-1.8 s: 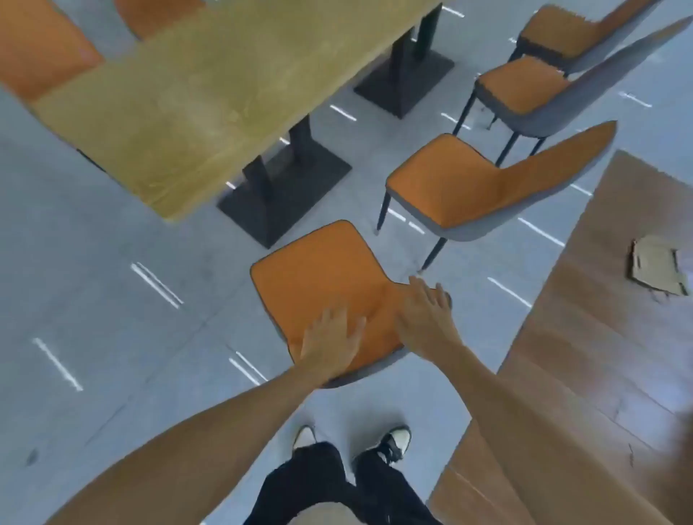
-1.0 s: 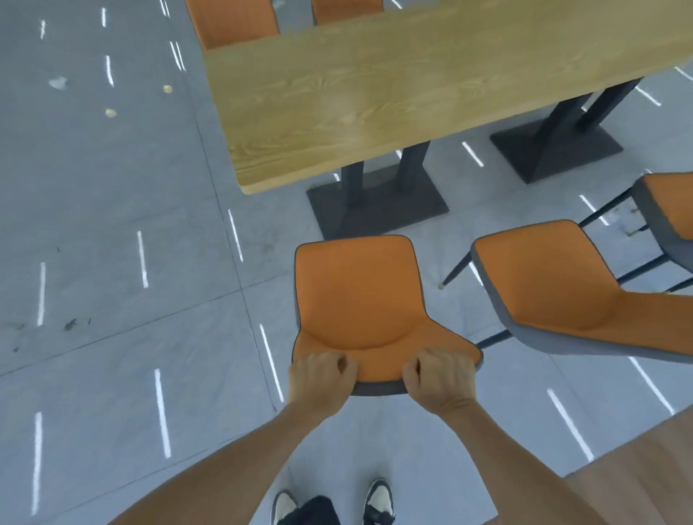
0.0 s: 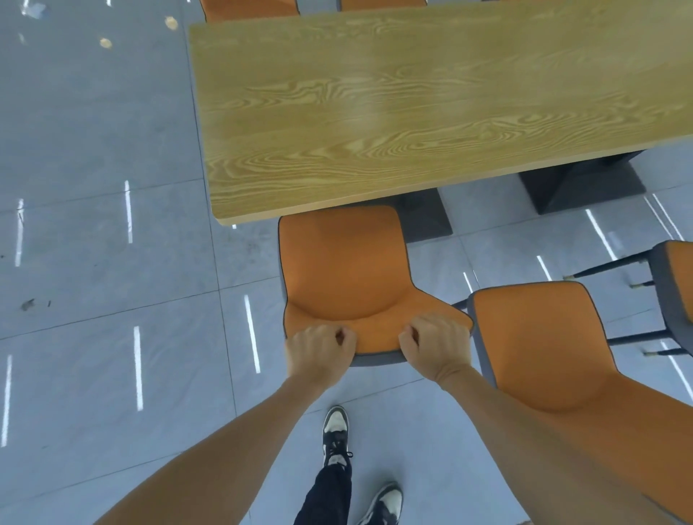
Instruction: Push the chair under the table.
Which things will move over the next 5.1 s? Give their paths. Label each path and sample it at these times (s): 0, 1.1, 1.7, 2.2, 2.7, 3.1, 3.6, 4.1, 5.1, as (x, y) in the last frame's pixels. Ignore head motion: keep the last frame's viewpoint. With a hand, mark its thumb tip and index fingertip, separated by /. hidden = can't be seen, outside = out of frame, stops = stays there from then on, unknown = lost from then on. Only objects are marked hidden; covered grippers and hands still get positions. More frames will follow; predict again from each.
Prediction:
orange chair with grey back: (355, 284) (338, 279) stops
orange chair with grey back: (563, 373) (563, 373) (559, 372) (494, 302) (477, 266) (472, 253) (459, 248) (443, 253) (443, 253)
orange chair with grey back: (676, 290) (676, 290) (676, 290) (676, 290) (676, 290) (676, 290) (676, 290) (676, 290) outside
left hand: (339, 329)/(328, 356) (685, 436)/(635, 413) outside (617, 362)/(596, 396) (588, 294)/(563, 327) (586, 279)/(566, 308) (630, 286)/(595, 302) outside outside
right hand: (412, 326)/(423, 344) outside outside (678, 362)/(692, 384) (645, 293)/(655, 311) (642, 273)/(648, 289) outside/(681, 290) outside outside

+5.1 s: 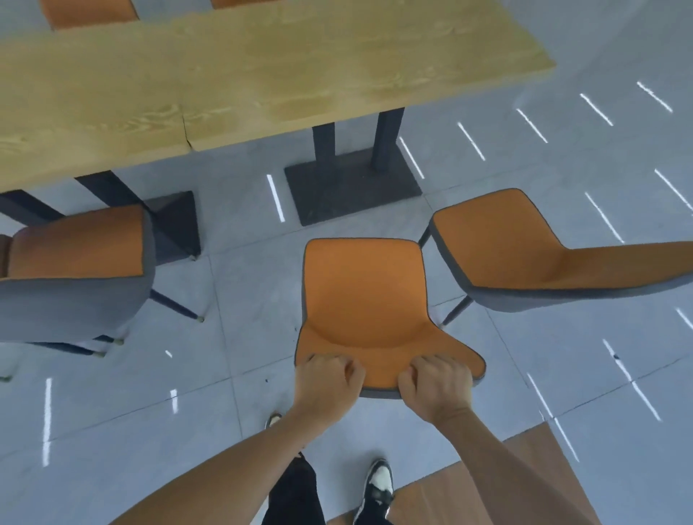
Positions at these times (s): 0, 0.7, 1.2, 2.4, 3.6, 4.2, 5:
orange chair with grey back: (374, 316) (348, 225) (343, 199) (336, 203) stops
orange chair with grey back: (520, 254) (520, 254) (520, 254) (520, 254) (505, 252) (481, 224) (451, 178)
left hand: (350, 364)/(337, 388) (325, 213)/(318, 236) (326, 176)/(321, 199) (662, 268)/(641, 283) (600, 234)/(590, 256) (566, 202)/(557, 229) (514, 142)/(510, 162)
right hand: (414, 369)/(426, 389) (381, 208)/(391, 224) (376, 170)/(386, 185) outside/(691, 250) (671, 212)/(677, 230) (632, 192)/(642, 209) (574, 128)/(582, 139)

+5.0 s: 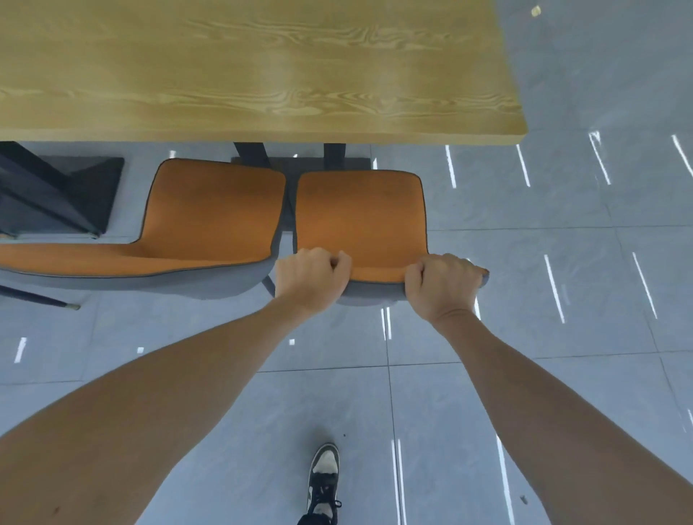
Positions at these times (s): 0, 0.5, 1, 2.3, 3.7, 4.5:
left hand: (336, 256)/(319, 286) (356, 259)/(338, 285) (413, 259)/(401, 279) outside outside outside
right hand: (431, 264)/(434, 286) (442, 261)/(447, 281) (475, 264)/(491, 281) outside outside outside

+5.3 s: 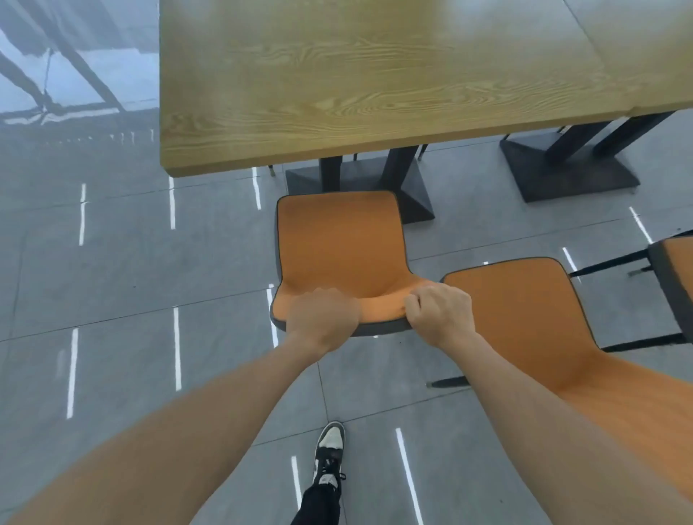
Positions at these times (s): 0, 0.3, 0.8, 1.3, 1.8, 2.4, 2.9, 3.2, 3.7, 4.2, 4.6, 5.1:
orange chair with grey back: (344, 262) (346, 242) (339, 245) stops
orange chair with grey back: (547, 341) (547, 341) (547, 341) (547, 341) (547, 345) (488, 245) (466, 220) (464, 219) (449, 225) stops
orange chair with grey back: (676, 281) (676, 281) (676, 281) (676, 281) (676, 281) (676, 281) (676, 281) (676, 281) (676, 281) (676, 281) outside outside
left hand: (346, 298)/(330, 325) (350, 262)/(337, 287) (460, 290)/(416, 273) outside/(657, 407) outside/(678, 463) (611, 262)/(585, 296) (589, 225)/(568, 257) (619, 224)/(589, 247) outside outside outside outside
right hand: (417, 297)/(430, 317) (417, 256)/(423, 274) (511, 300)/(500, 277) outside outside (660, 259)/(660, 279) (625, 218)/(602, 228) outside/(678, 215) outside outside outside outside

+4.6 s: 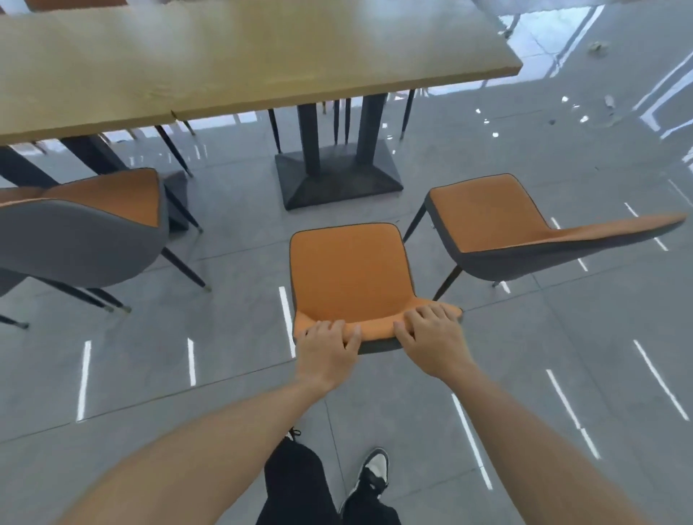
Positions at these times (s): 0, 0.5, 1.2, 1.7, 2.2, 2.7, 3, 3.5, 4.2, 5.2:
orange chair with grey back: (355, 287) (354, 266) (330, 188) (328, 178) (328, 181) (328, 181) (328, 181) (328, 181) (328, 181) (333, 173)
orange chair with grey back: (507, 229) (507, 229) (507, 229) (507, 229) (507, 229) (507, 229) (507, 229) (588, 196) (491, 130) (476, 117)
left hand: (353, 327)/(342, 346) (344, 274)/(336, 297) (317, 155)/(315, 180) (320, 146)/(318, 170) (382, 140)/(365, 137) (559, 171)/(531, 143) (625, 209)/(591, 200) (594, 222)/(588, 244) (485, 147)/(484, 165) (423, 140)/(399, 138)
right hand: (402, 325)/(412, 334) (397, 267)/(408, 285) (362, 150)/(372, 166) (361, 142)/(370, 154) (407, 153)/(410, 133) (583, 178)/(584, 164) (638, 216)/(631, 208) (635, 216)/(647, 230) (525, 145)/(535, 159) (501, 126)/(504, 139)

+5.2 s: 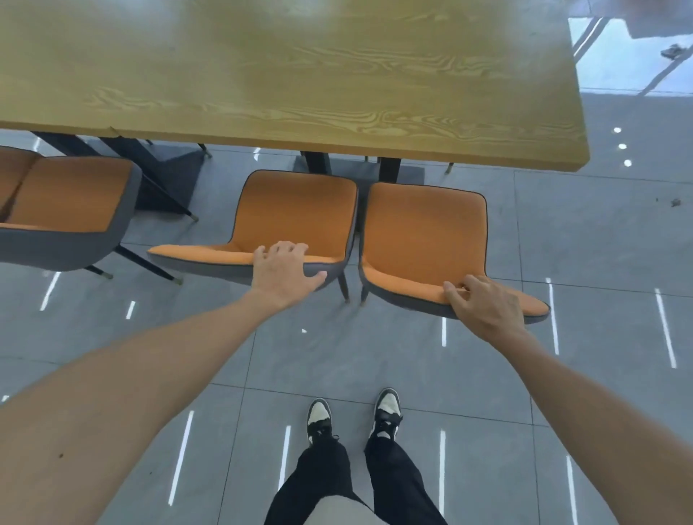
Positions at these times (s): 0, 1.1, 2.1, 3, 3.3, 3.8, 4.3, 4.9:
orange chair with grey back: (287, 227) (275, 233) (255, 229) (249, 227) (248, 227) (229, 235) (124, 260) (124, 260)
orange chair with grey back: (428, 251) (405, 253) (374, 249) (366, 247) (364, 248) (341, 251) (200, 253) hidden
left hand: (325, 270)/(305, 251) (276, 277)/(283, 274) (259, 269)/(269, 267) (265, 274)/(271, 269) (267, 276)/(271, 265) (235, 290)/(241, 256) outside outside
right hand: (448, 283)/(460, 294) (370, 299)/(374, 298) (345, 298)/(349, 299) (350, 305)/(354, 304) (341, 301)/(351, 301) (306, 272)/(322, 280) (38, 213)/(68, 213) outside

